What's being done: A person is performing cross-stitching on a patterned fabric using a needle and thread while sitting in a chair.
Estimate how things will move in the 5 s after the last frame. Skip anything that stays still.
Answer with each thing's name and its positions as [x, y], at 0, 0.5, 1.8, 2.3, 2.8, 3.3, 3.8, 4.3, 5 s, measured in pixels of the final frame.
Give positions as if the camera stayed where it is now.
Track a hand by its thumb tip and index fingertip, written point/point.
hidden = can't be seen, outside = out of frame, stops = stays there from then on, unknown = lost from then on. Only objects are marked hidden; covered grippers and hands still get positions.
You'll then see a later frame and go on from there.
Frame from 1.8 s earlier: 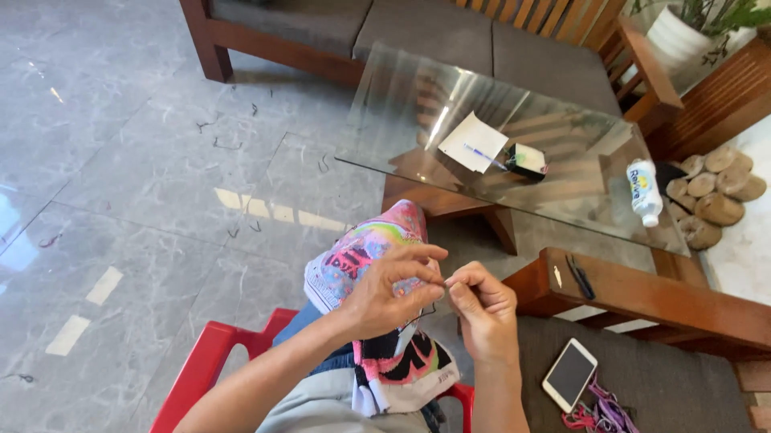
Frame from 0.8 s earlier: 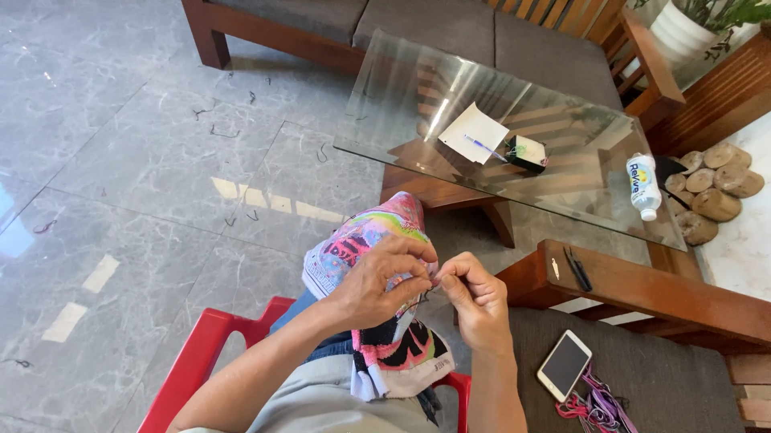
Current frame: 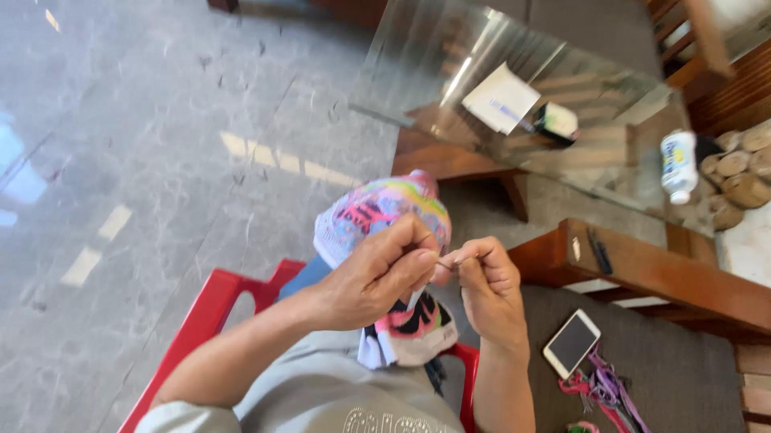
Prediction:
colorful cross-stitch fabric: [383, 226] [383, 226] [383, 226] [383, 226] [383, 226] [387, 245] [383, 247] stops
needle with black thread: [446, 265] [479, 313] [388, 289] [516, 270] [566, 262] [581, 241] [601, 265] [618, 333] [408, 314]
left hand: [430, 256]/[427, 270] [420, 298]/[444, 263] [379, 328]/[381, 342] [442, 278]/[440, 279] [498, 267]/[520, 244] [420, 306]/[426, 298] [372, 290]/[350, 296] [408, 306]/[414, 291] [403, 320]/[408, 307]
right hand: [464, 259]/[457, 265] [491, 307]/[486, 307] [398, 290]/[395, 294] [524, 271]/[521, 273] [576, 260]/[580, 264] [578, 240]/[572, 238] [614, 288]/[613, 284] [616, 334]/[606, 329] [420, 317]/[415, 312]

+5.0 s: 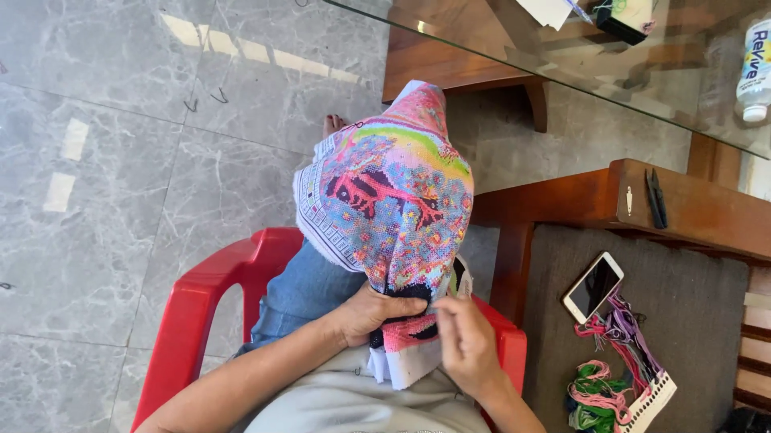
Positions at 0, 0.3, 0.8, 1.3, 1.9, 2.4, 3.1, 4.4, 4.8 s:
needle with black thread: [431, 308] [427, 304] [434, 294] [433, 294] [433, 296] [432, 295] [429, 297] [431, 301] [415, 300]
left hand: [425, 309]/[428, 289] [423, 312]/[425, 292] [423, 302]/[428, 283] [424, 302]/[428, 280] [425, 291]/[425, 274] [428, 292]/[426, 286] [424, 294]/[419, 292] [426, 316]/[425, 290] [421, 319]/[419, 293]
right hand: [447, 312]/[440, 304] [438, 314]/[430, 306] [443, 305]/[439, 294] [444, 303]/[438, 294] [438, 304]/[440, 299] [437, 302]/[439, 298] [436, 305]/[437, 299] [434, 309]/[438, 315] [420, 304]/[420, 295]

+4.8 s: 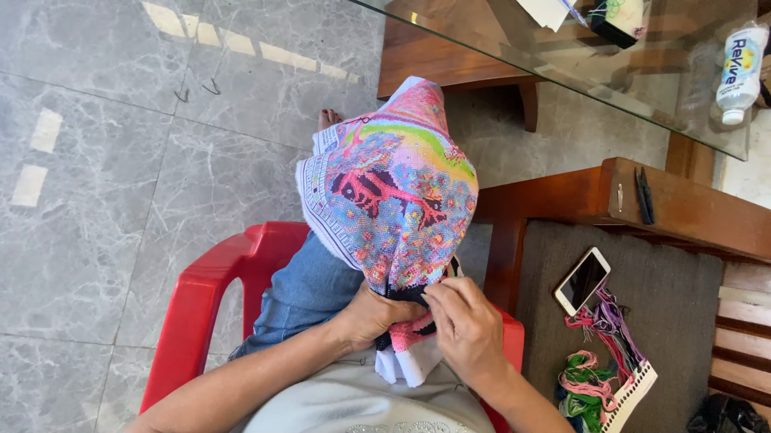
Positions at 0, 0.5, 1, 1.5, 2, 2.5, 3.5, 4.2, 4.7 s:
needle with black thread: [424, 292] [575, 151] [508, 255] [437, 290] stops
left hand: [428, 311]/[426, 285] [426, 313]/[425, 287] [425, 298]/[427, 277] stops
right hand: [430, 296]/[430, 288] [567, 148]/[565, 153] [513, 254]/[512, 251] [445, 300]/[441, 290] stops

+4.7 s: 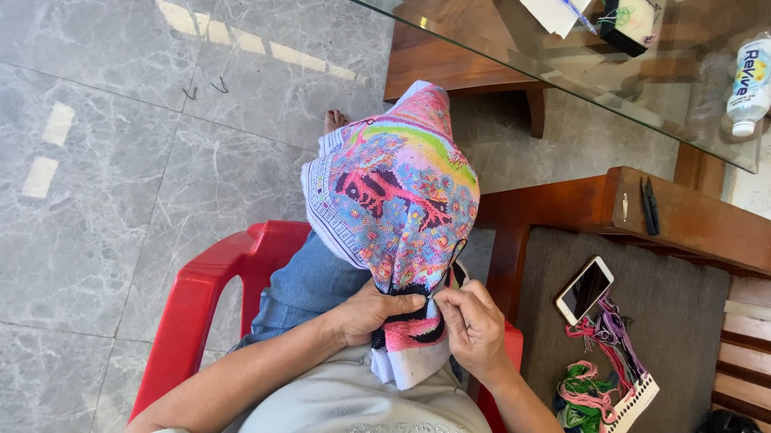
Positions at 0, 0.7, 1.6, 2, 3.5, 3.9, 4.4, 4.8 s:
needle with black thread: [432, 296] [433, 296] [438, 301] [425, 297] [448, 303] stops
left hand: [425, 302]/[430, 278] [425, 301]/[431, 279] [437, 317]/[439, 288] [437, 311]/[431, 293] [430, 323]/[422, 312] [429, 322]/[415, 312] [428, 301]/[426, 289] [428, 296]/[427, 283]
right hand: [442, 302]/[439, 298] [440, 302]/[438, 297] [449, 305]/[445, 306] [437, 297]/[434, 301] [456, 316]/[452, 304] [458, 315]/[452, 304] [455, 312]/[449, 302] [452, 309]/[448, 301]

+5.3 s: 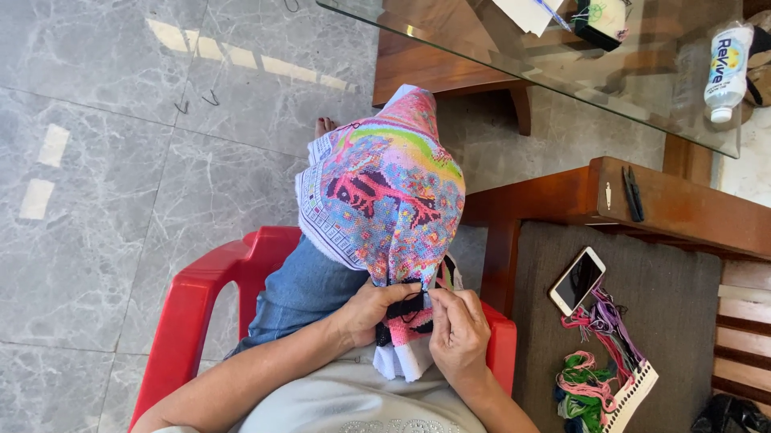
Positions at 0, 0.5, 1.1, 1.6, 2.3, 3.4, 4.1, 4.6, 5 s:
needle with black thread: [428, 291] [428, 291] [432, 290] [419, 274] [586, 185] [433, 293] [428, 290] stops
left hand: [418, 288]/[418, 283] [420, 289]/[419, 279] [427, 308]/[428, 282] [429, 308]/[424, 283] [427, 310]/[432, 278] [425, 303]/[428, 282] [420, 292]/[423, 277] [424, 295]/[427, 276] [432, 309]/[435, 280]
right hand: [438, 298]/[434, 292] [436, 298]/[433, 293] [440, 295]/[438, 294] [422, 275]/[425, 279] [618, 173]/[608, 185] [445, 299]/[438, 291] [436, 295]/[433, 288] stops

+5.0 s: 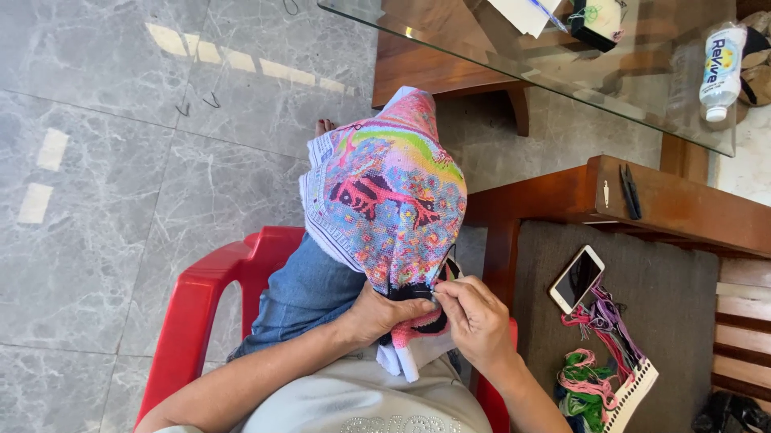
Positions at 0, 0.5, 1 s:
needle with black thread: [430, 291] [419, 329] hidden
right hand: [441, 293]/[439, 286] [436, 345]/[432, 343] [487, 411]/[494, 430]

